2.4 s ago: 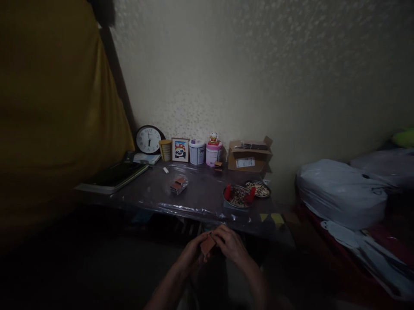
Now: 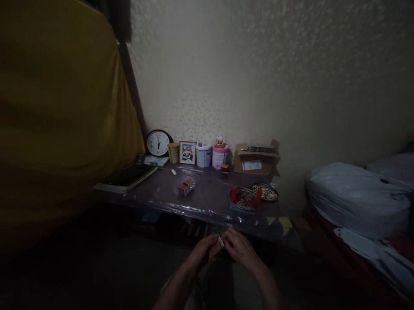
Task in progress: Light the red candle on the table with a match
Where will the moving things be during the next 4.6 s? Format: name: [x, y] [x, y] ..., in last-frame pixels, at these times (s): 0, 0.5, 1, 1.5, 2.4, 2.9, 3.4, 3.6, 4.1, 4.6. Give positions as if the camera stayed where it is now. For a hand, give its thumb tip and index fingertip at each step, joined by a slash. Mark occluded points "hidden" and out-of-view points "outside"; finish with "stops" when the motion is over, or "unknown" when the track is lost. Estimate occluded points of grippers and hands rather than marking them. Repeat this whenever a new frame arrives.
small brown matchbox: [216, 247] [216, 249] [215, 246] [215, 245] [216, 245] [216, 244] [212, 240] stops
left hand: [219, 238]/[224, 238] [218, 240]/[225, 239] [216, 239]/[222, 236] [216, 239]/[222, 236] [216, 238]/[224, 236] [216, 237]/[224, 233] [211, 233]/[216, 226] [210, 232]/[214, 226] [208, 231]/[212, 226] [210, 231]/[212, 232]
right hand: [225, 240]/[222, 243] [223, 238]/[219, 239] [223, 235]/[220, 238] [224, 235]/[221, 237] [224, 235]/[220, 239] [227, 230]/[225, 233] [227, 230]/[224, 229] [219, 237]/[217, 234] [209, 248]/[210, 233] [212, 244]/[209, 234]

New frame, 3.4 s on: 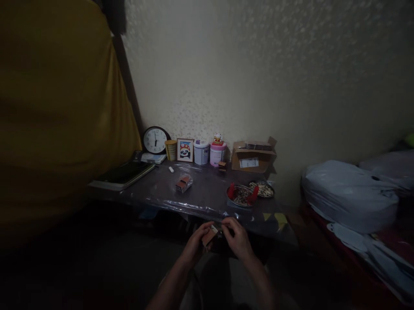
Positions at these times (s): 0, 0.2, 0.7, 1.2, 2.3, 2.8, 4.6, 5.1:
small brown matchbox: [210, 236] [208, 236] [206, 234] [207, 236] [207, 233] [211, 232] [212, 223] [214, 223]
wooden match: [221, 226] hidden hidden hidden [222, 218] [219, 221] [226, 216] [229, 218]
left hand: [209, 230]/[213, 223] [207, 228]/[212, 222] [205, 228]/[209, 223] [207, 228]/[209, 229] [208, 229]/[209, 225] [209, 229]/[211, 227] [211, 221]/[214, 222] [214, 220]/[216, 220]
right hand: [224, 226]/[221, 226] [216, 233]/[214, 230] [207, 244]/[208, 229] [209, 240]/[206, 230] [230, 219]/[227, 216] [223, 222]/[221, 223] [231, 220]/[227, 221] [233, 223]/[227, 220]

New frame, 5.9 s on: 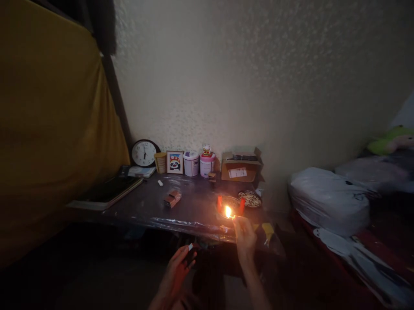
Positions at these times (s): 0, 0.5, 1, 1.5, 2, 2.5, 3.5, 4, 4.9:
wooden match: [231, 216] [230, 215] [228, 212] [226, 211] [224, 207] [224, 201] [223, 196] stops
right hand: [236, 221]/[234, 222] [235, 217]/[234, 217] [233, 215]/[232, 215] [229, 214]/[229, 214] [228, 210]/[228, 210] [228, 204]/[228, 204] [227, 198]/[226, 198] stops

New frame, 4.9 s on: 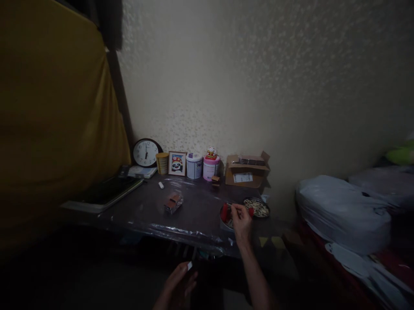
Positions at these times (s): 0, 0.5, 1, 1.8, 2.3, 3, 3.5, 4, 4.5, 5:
small brown matchbox: [188, 270] [193, 271] [198, 273] [204, 262] [202, 263] [202, 268] [203, 280] stops
wooden match: [229, 206] [264, 207] hidden hidden hidden hidden hidden hidden hidden hidden
right hand: [233, 207]/[232, 207] [265, 212]/[266, 211] [268, 212]/[266, 209] [209, 269]/[206, 260] [207, 273]/[200, 260] [212, 261]/[207, 258] [213, 269]/[206, 272] [213, 274]/[208, 277] [213, 273]/[210, 276] [212, 270]/[210, 272]

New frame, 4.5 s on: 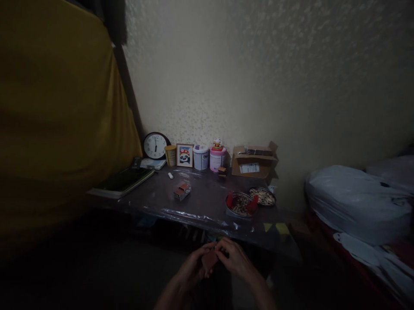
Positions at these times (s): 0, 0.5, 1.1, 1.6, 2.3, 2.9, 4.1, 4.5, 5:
small brown matchbox: [209, 259] [209, 258] [210, 261] [208, 255] [205, 252] [207, 253] [210, 248] stops
wooden match: hidden hidden hidden [218, 240] [222, 233] [224, 232] [227, 230] [226, 231] [225, 233]
left hand: [209, 249]/[217, 244] [208, 249]/[216, 243] [209, 250]/[218, 245] [207, 245]/[214, 244] [208, 240]/[210, 245] [209, 242]/[214, 252] [208, 244]/[211, 242] stops
right hand: [219, 251]/[216, 253] [218, 248]/[217, 249] [219, 253]/[218, 256] [223, 243]/[218, 240] [225, 236]/[222, 234] [226, 235]/[226, 235] [233, 229]/[231, 231] stops

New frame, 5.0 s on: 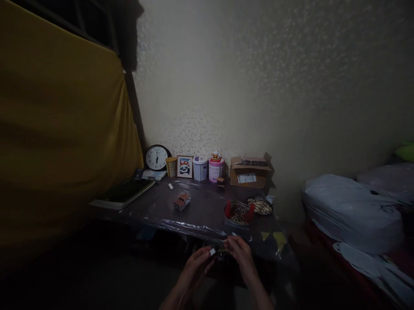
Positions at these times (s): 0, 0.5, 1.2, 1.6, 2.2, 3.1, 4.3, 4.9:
small brown matchbox: [210, 255] [209, 245] [212, 243] [198, 253] stops
wooden match: [223, 241] [224, 237] [233, 232] [240, 222] [239, 218] [236, 208] [230, 200] [231, 200]
left hand: [207, 252]/[209, 248] [208, 242]/[211, 241] [210, 242]/[211, 241] [198, 249]/[201, 249] stops
right hand: [229, 238]/[228, 240] [229, 239]/[227, 240] [238, 235]/[234, 234] [246, 227]/[243, 227] [244, 221]/[242, 222] [238, 210]/[237, 210] [234, 203]/[234, 203] [234, 202]/[234, 203]

